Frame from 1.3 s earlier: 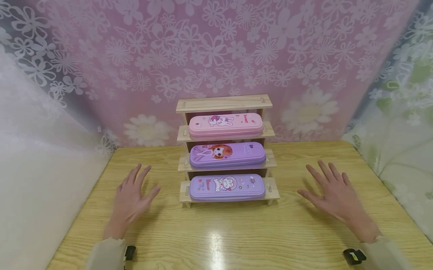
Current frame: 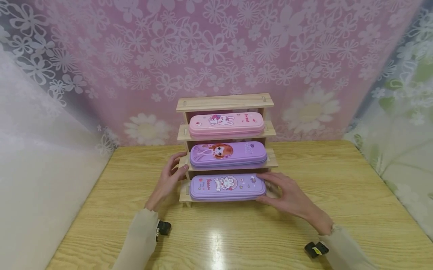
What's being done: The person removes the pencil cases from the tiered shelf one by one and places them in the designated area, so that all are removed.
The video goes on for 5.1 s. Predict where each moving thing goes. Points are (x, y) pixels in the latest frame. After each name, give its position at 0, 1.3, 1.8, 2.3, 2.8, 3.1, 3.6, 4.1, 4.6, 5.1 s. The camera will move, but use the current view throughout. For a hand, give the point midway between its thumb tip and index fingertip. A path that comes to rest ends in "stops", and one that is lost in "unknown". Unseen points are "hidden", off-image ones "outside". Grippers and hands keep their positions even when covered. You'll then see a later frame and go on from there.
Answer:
lavender bunny pencil case: (227, 187) (249, 189) (262, 189) (283, 186) (313, 183) (328, 180) (317, 165) (302, 163) (296, 164) (294, 165)
right hand: (262, 188) (280, 188) (295, 187) (315, 185) (349, 183) (363, 182) (342, 172) (326, 174) (313, 180) (308, 179)

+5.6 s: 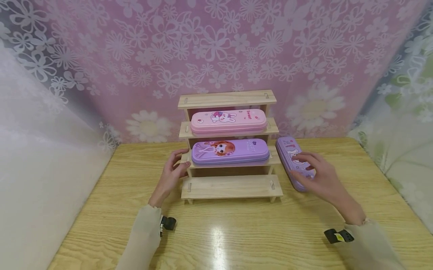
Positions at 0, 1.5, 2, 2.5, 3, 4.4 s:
purple cartoon girl pencil case: (231, 150) (233, 157) (241, 161) (257, 163) (278, 158) (336, 149)
right hand: (296, 167) (264, 160) (270, 167) (286, 171) (308, 170) (362, 167)

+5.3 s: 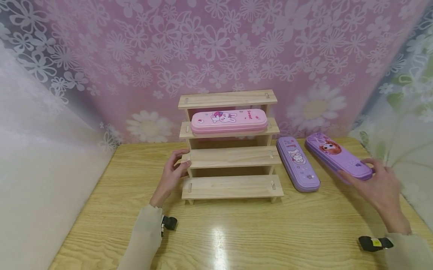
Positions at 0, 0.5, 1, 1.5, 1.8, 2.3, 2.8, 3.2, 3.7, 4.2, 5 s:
purple cartoon girl pencil case: (338, 156) (328, 158) stops
pink bunny pencil case: (229, 120) (229, 120) (229, 120) (229, 120) (229, 120) (229, 120) (229, 120) (229, 120) (229, 121) (232, 123) (246, 130)
right hand: (356, 169) (346, 174) (343, 174) (334, 162) (323, 155) (298, 143) (278, 130) (266, 122) (260, 124) (259, 129) (273, 140)

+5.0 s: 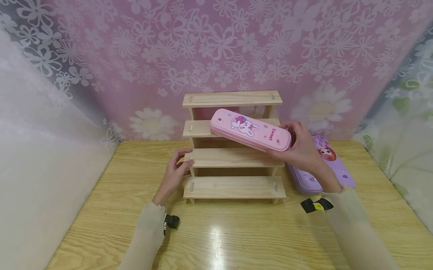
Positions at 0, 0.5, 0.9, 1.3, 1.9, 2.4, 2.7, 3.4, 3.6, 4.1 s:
pink bunny pencil case: (250, 130) (265, 136) (283, 137) (306, 135) (344, 139) (360, 149) (366, 152) (367, 161) (365, 161) (359, 162)
right hand: (278, 141) (293, 148) (312, 153) (334, 154) (368, 158) (381, 165) (386, 167) (384, 177) (381, 177) (377, 178)

